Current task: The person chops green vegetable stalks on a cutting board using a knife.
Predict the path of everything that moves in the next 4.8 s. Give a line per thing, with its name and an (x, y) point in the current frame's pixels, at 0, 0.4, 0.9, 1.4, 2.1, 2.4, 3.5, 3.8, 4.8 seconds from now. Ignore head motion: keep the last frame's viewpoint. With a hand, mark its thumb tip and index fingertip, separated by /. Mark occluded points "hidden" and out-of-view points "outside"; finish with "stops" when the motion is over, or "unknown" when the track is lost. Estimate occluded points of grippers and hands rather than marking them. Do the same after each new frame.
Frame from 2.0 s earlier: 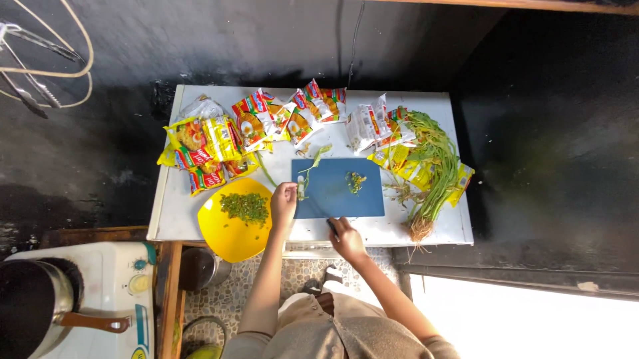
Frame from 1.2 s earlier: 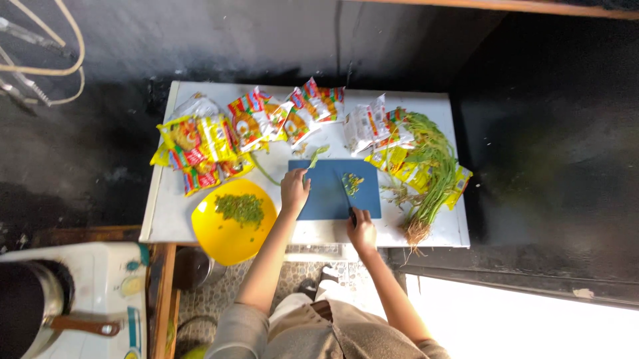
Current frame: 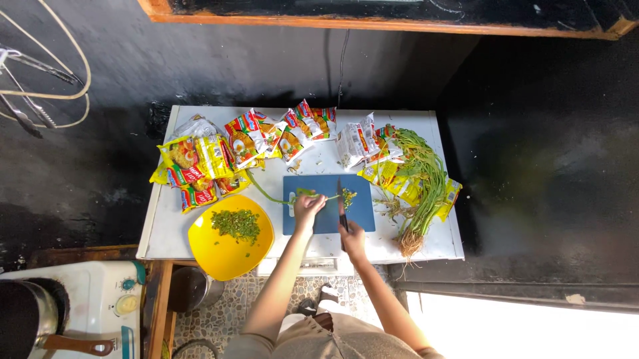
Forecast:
black-handled kitchen knife: (341, 203) (336, 195) (344, 188) (337, 186) (332, 209) (337, 216) (339, 214) (339, 215) (335, 209)
short leafy green stalk: (321, 197) (316, 210) (314, 208) (325, 208) (301, 195) (313, 199) (327, 204) stops
left hand: (322, 197)/(317, 193) (322, 211)/(321, 209) (294, 201)/(293, 199) (324, 209)/(326, 207) (296, 197)/(296, 196) (313, 202)/(311, 201) (331, 207)/(329, 206) stops
right hand: (338, 224)/(339, 226) (330, 211)/(328, 214) (335, 206)/(334, 210) (330, 206)/(329, 211) (337, 225)/(340, 215) stops

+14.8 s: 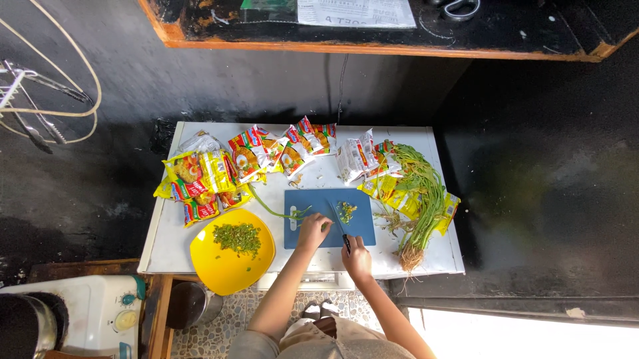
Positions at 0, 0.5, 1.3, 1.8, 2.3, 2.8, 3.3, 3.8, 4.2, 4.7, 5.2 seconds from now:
black-handled kitchen knife: (339, 226) (338, 232) (335, 224) (341, 227) (336, 233) (334, 231) (329, 223) (335, 231) (334, 231) (333, 232) (327, 220)
right hand: (345, 244)/(348, 237) (345, 249)/(346, 241) (342, 242)/(343, 235) (348, 245)/(350, 237) (343, 249)/(344, 241) (341, 249)/(342, 241) (336, 241)/(337, 233) (343, 249)/(345, 241) (341, 249)/(342, 241) (340, 250)/(341, 242) (334, 238)/(335, 229)

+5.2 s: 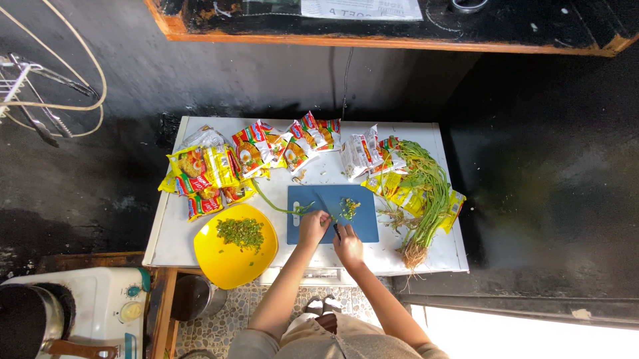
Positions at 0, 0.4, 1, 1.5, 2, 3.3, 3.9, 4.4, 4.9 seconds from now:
black-handled kitchen knife: (330, 216) (337, 228) (337, 231) (333, 222) (335, 228) (329, 221) (334, 223) (331, 231) (329, 225)
right hand: (338, 234)/(339, 226) (345, 247)/(346, 239) (342, 249)/(344, 240) (340, 241)/(341, 233) (342, 246)/(343, 238) (336, 239)/(337, 232) (341, 243)/(344, 234) (338, 248)/(339, 239) (336, 244)/(337, 235)

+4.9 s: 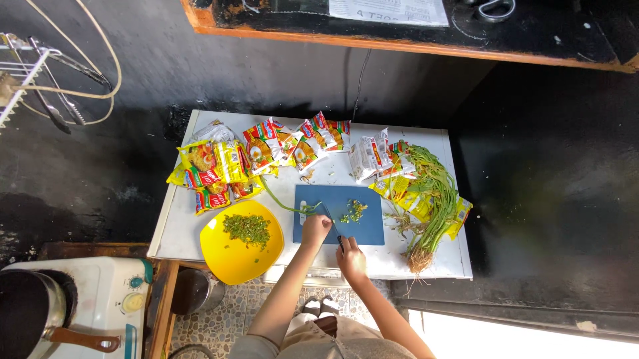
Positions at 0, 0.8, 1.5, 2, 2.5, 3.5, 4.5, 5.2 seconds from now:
black-handled kitchen knife: (334, 227) (349, 220) (346, 234) (346, 231) (338, 212) (345, 236) (334, 214) (337, 221)
right hand: (341, 247)/(342, 238) (354, 242)/(357, 234) (350, 251)/(353, 242) (350, 247)/(352, 240) (344, 233)/(345, 223) (350, 254)/(352, 246) (340, 233)/(343, 222) (342, 243)/(346, 230)

